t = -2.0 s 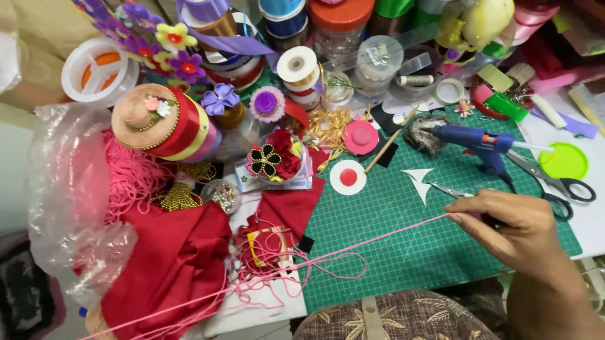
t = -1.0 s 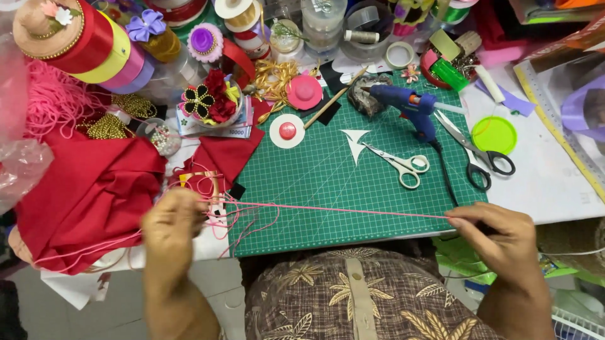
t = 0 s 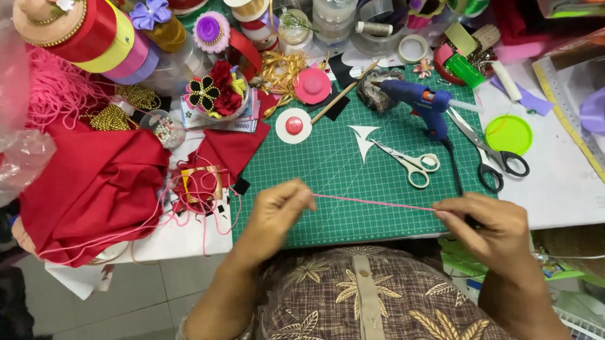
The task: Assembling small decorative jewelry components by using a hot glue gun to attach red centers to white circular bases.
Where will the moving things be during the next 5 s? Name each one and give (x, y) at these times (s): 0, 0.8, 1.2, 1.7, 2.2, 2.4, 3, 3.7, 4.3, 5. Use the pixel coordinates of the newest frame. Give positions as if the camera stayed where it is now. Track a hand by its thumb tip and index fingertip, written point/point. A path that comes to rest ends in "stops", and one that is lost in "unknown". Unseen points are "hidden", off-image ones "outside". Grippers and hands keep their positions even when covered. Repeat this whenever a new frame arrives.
pink cord: (364, 201) (388, 210) (384, 207) (368, 174) (365, 168) (367, 173) (365, 185) (363, 187) (361, 191) (357, 193)
left hand: (307, 194)/(313, 213) (393, 238)/(395, 193) (375, 202)/(377, 211) (359, 177)/(365, 174) (361, 182)/(363, 175) (363, 188)/(368, 181) (361, 188)/(364, 181) (361, 186)/(363, 186) (358, 193)/(359, 189) (351, 191)/(352, 194)
right hand: (435, 216)/(434, 210) (398, 220)/(393, 219) (402, 205)/(397, 204) (382, 166)/(376, 162) (368, 179)/(368, 183) (373, 181)/(371, 186) (370, 184)/(367, 184) (368, 183)/(367, 186) (365, 183)/(366, 190) (373, 183)/(367, 181)

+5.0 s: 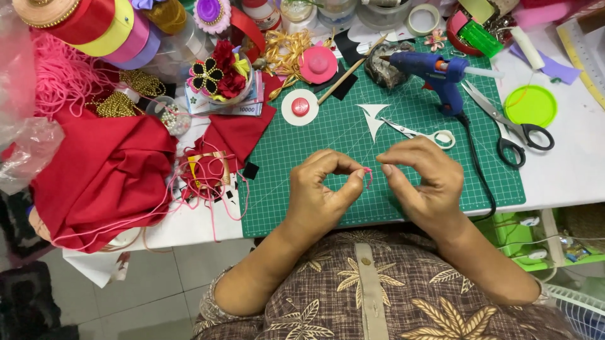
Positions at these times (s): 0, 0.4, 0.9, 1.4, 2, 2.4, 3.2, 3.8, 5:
pink cord: (368, 173) (368, 175) (369, 172) (376, 168) (390, 161) (381, 173) (318, 163) (317, 165) (325, 171)
left hand: (361, 171)/(362, 173) (361, 170)/(362, 173) (365, 172)/(366, 178) (363, 178)/(361, 181) (357, 178)/(363, 162) (371, 184)/(377, 162) (338, 107)/(341, 107) (340, 113)/(342, 113) (353, 113)/(356, 111)
right hand: (385, 161)/(378, 160) (370, 171)/(373, 175) (375, 170)/(369, 170) (391, 156)/(390, 160) (427, 142)/(430, 149) (391, 168)/(391, 168) (362, 100)/(353, 104) (353, 110)/(350, 109) (352, 102)/(348, 107)

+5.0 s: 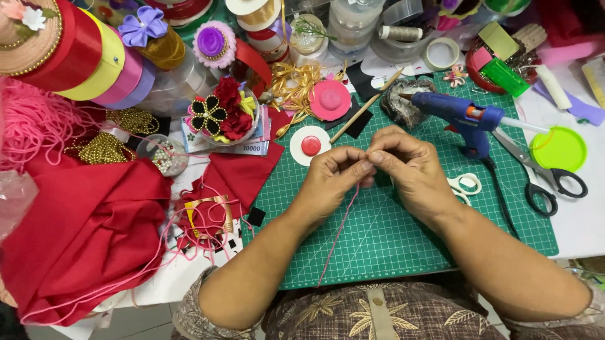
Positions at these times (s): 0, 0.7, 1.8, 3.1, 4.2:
pink cord: (341, 225) (343, 225) (287, 246) hidden hidden
white disc with red center: (310, 145) (310, 145) (312, 143) (358, 185) (359, 186)
blue hot glue gun: (463, 115) (463, 115) (462, 113) (435, 197) (427, 197)
left hand: (373, 161)/(374, 157) (357, 152)/(363, 149) (315, 157)/(314, 158) (353, 228)/(350, 233) (348, 228)/(348, 234)
right hand: (371, 151)/(367, 155) (363, 148)/(365, 141) (456, 134)/(465, 124) (433, 217)/(441, 217) (429, 218)/(444, 215)

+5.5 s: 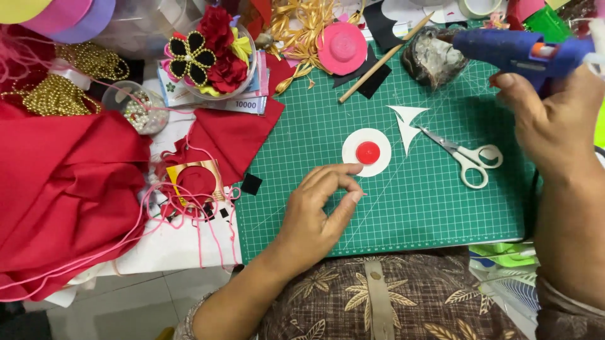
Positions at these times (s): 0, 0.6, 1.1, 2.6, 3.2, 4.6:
pink cord: (364, 195) (351, 195) (376, 179) (393, 229) (392, 230) (398, 226)
white disc with red center: (367, 152) (367, 152) (367, 152) (367, 152) (367, 152) (383, 153)
blue hot glue gun: (525, 54) (507, 72) stops
left hand: (357, 194)/(358, 194) (364, 162)/(367, 165) (376, 165)/(377, 166) (379, 173)/(381, 174) (378, 172)/(380, 172) (373, 167)/(371, 133)
right hand: (502, 69)/(509, 67) (496, 92)/(533, 62) unknown

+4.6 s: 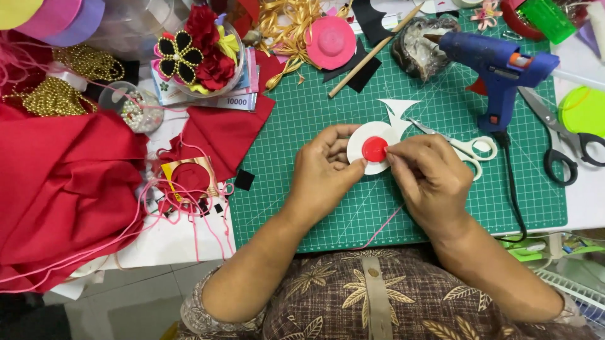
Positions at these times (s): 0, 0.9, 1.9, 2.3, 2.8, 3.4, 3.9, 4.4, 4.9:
white disc with red center: (373, 148) (371, 146) (364, 144) (362, 145) (363, 147) (367, 156) stops
right hand: (392, 150)/(386, 147) (381, 151)/(380, 148) (382, 153)/(376, 152) (379, 156)/(373, 156) (376, 155)/(375, 155) (381, 153)/(379, 149) (377, 156)/(377, 146) stops

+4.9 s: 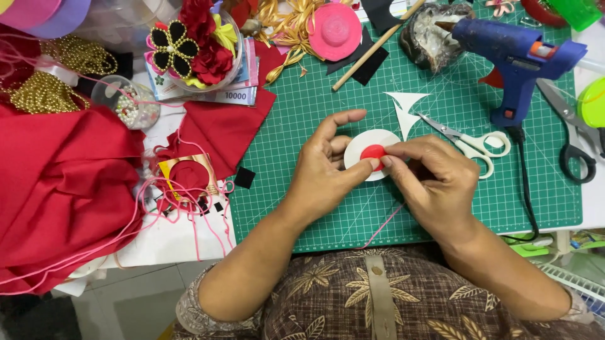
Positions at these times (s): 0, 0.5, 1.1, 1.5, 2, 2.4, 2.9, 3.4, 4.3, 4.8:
pink cord: (388, 220) (388, 222) (388, 223) (387, 224) (386, 224) (388, 219) (391, 216) (397, 214) (383, 202) (381, 206)
white disc with red center: (372, 155) (373, 149) (372, 149) (372, 150) (373, 151) (370, 147) (369, 146) (380, 138) (367, 78) (366, 132)
left hand: (375, 164)/(366, 115) (377, 165)/(371, 126) (378, 166)/(372, 138) (376, 168)/(370, 142) (375, 166)/(372, 142) (369, 158)/(369, 134) (375, 159)/(370, 137) (386, 149)/(379, 119) (376, 91)/(347, 8) (367, 147)/(383, 44)
right hand: (383, 152)/(381, 146) (385, 154)/(382, 151) (385, 154)/(384, 154) (385, 154)/(384, 154) (385, 154)/(384, 155) (390, 152)/(394, 140) (386, 157)/(404, 122) (395, 147)/(405, 116) (387, 101)/(392, 92) (380, 118)/(381, 115)

